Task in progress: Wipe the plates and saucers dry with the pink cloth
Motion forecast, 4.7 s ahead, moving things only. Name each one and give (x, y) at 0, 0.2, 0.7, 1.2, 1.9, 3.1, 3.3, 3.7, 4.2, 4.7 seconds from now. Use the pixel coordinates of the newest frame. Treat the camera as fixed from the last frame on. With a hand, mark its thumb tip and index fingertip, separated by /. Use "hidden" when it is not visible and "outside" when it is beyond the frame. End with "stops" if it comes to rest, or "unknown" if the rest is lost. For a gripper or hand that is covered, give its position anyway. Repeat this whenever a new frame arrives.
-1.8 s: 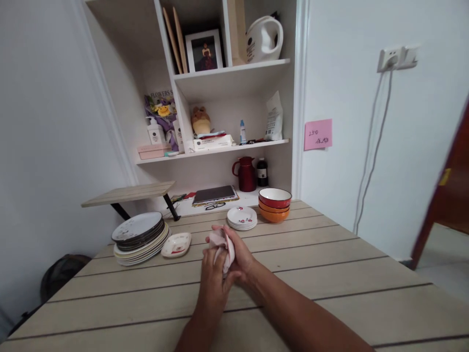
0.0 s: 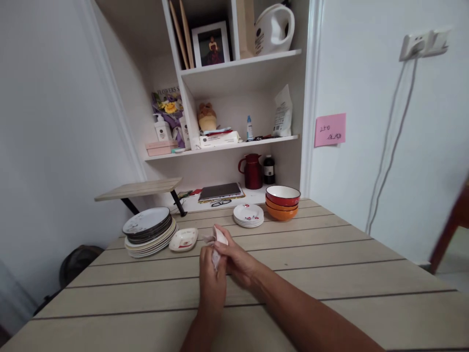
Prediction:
pale pink cloth: (217, 249) (216, 254) (226, 248) (215, 249) (224, 246) (227, 250) (217, 250) (221, 256) (229, 248) (225, 256)
left hand: (222, 254)/(220, 246) (223, 255)/(221, 246) (236, 263)/(235, 254) (219, 254)/(219, 247) (234, 264)/(236, 255) (237, 265)/(238, 257) (225, 254)/(222, 249) (227, 259)/(223, 245) (231, 259)/(230, 253) (230, 262)/(227, 247)
right hand: (215, 244)/(214, 228) (216, 239)/(212, 237) (226, 225)/(218, 249) (212, 251)/(213, 231) (227, 224)/(218, 247) (225, 225)/(217, 247) (223, 230)/(217, 224) (219, 234)/(214, 239) (225, 225)/(218, 227) (220, 233)/(216, 246)

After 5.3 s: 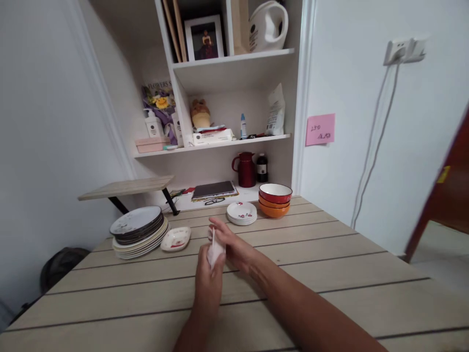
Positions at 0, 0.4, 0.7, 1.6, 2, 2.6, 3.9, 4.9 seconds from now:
pale pink cloth: (215, 251) (213, 258) (225, 249) (229, 258) (225, 251) (226, 257) (218, 247) (219, 247)
pink square saucer with dark cartoon print: (215, 239) (221, 241) (226, 243) (228, 245) (228, 246) hidden (221, 242) (220, 242)
left hand: (222, 254)/(220, 248) (223, 256)/(215, 242) (235, 266)/(234, 252) (235, 269)/(233, 251) (229, 259)/(225, 246) (232, 272)/(227, 247) (225, 261)/(225, 249) (229, 263)/(230, 252)
right hand: (216, 233)/(210, 221) (209, 238)/(207, 236) (217, 224)/(214, 241) (215, 233)/(212, 237) (223, 220)/(218, 218) (216, 232)/(208, 239) (216, 224)/(209, 244) (218, 223)/(208, 239)

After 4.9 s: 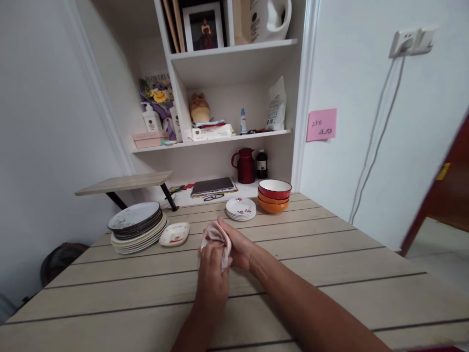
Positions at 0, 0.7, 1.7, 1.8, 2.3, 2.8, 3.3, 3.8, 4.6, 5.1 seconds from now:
pale pink cloth: (218, 242) (218, 245) (218, 245) (219, 243) (210, 247) (216, 248) (207, 246) (218, 243) (209, 252) (220, 241)
pink square saucer with dark cartoon print: (218, 238) (221, 242) (220, 240) (222, 239) (212, 234) (218, 241) (210, 235) (221, 240) (208, 241) (222, 235)
left hand: (227, 258)/(228, 248) (225, 260)/(223, 242) (224, 261)/(223, 244) (228, 263)/(231, 249) (219, 251)/(215, 245) (224, 258)/(221, 244) (216, 250)/(213, 243) (223, 259)/(223, 244) (217, 255)/(211, 239) (223, 257)/(224, 244)
right hand: (216, 219)/(206, 234) (214, 223)/(208, 243) (214, 222)/(207, 239) (215, 222)/(207, 241) (209, 236)/(205, 219) (214, 223)/(206, 234) (207, 238)/(207, 220) (216, 224)/(208, 240) (205, 238)/(204, 230) (218, 221)/(208, 238)

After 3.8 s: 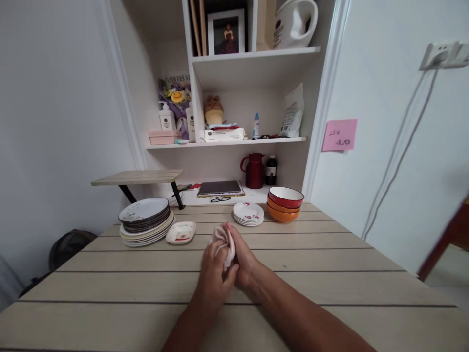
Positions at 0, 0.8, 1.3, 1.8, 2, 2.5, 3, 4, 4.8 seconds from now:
pale pink cloth: (226, 245) (217, 254) (228, 244) (213, 248) (226, 243) (218, 245) (225, 246) (215, 256) (198, 260)
pink square saucer with dark cartoon print: (229, 242) (216, 242) (230, 238) (215, 239) (229, 240) (221, 236) (226, 245) (224, 255) (225, 253)
left hand: (230, 262)/(231, 247) (224, 257)/(219, 240) (231, 260)/(232, 248) (221, 253)/(215, 239) (233, 267)/(228, 243) (222, 253)/(223, 244) (234, 270)/(237, 253) (225, 254)/(221, 251) (206, 245)/(204, 250)
right hand: (225, 226)/(216, 241) (215, 239)/(212, 230) (227, 223)/(215, 239) (215, 237)/(211, 233) (224, 226)/(216, 241) (222, 231)/(217, 226) (228, 224)/(214, 247) (228, 240)/(222, 240) (237, 254)/(234, 247)

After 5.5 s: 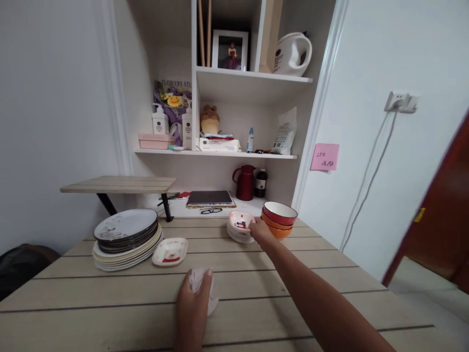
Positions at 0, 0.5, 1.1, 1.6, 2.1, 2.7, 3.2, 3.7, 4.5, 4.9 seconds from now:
pale pink cloth: (202, 286) (213, 286) (223, 285) (172, 284) (174, 278) (205, 295) (189, 303) (200, 280) (218, 282) (216, 276)
pink square saucer with dark cartoon print: (235, 240) (242, 223) stops
cream square saucer with red print: (170, 252) (170, 252) (170, 252) (170, 252) (190, 261) (222, 271) (213, 277) (216, 284) (222, 276) (219, 268)

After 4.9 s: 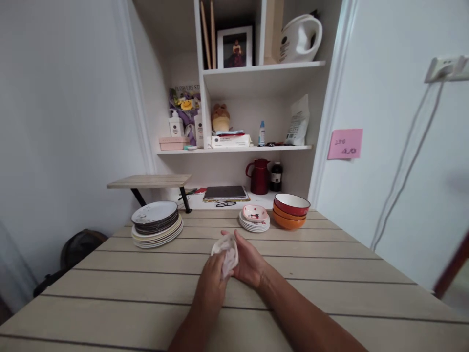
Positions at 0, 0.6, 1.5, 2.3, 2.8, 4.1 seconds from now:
left hand: (227, 271)/(230, 252) (240, 269)/(239, 253) (241, 277)/(238, 259) (230, 267)/(227, 250) (230, 268)/(231, 253) (235, 269)/(229, 250)
right hand: (233, 232)/(221, 235) (233, 231)/(224, 236) (232, 232)/(221, 235) (226, 241)/(223, 232) (229, 230)/(217, 251) (228, 235)/(219, 242)

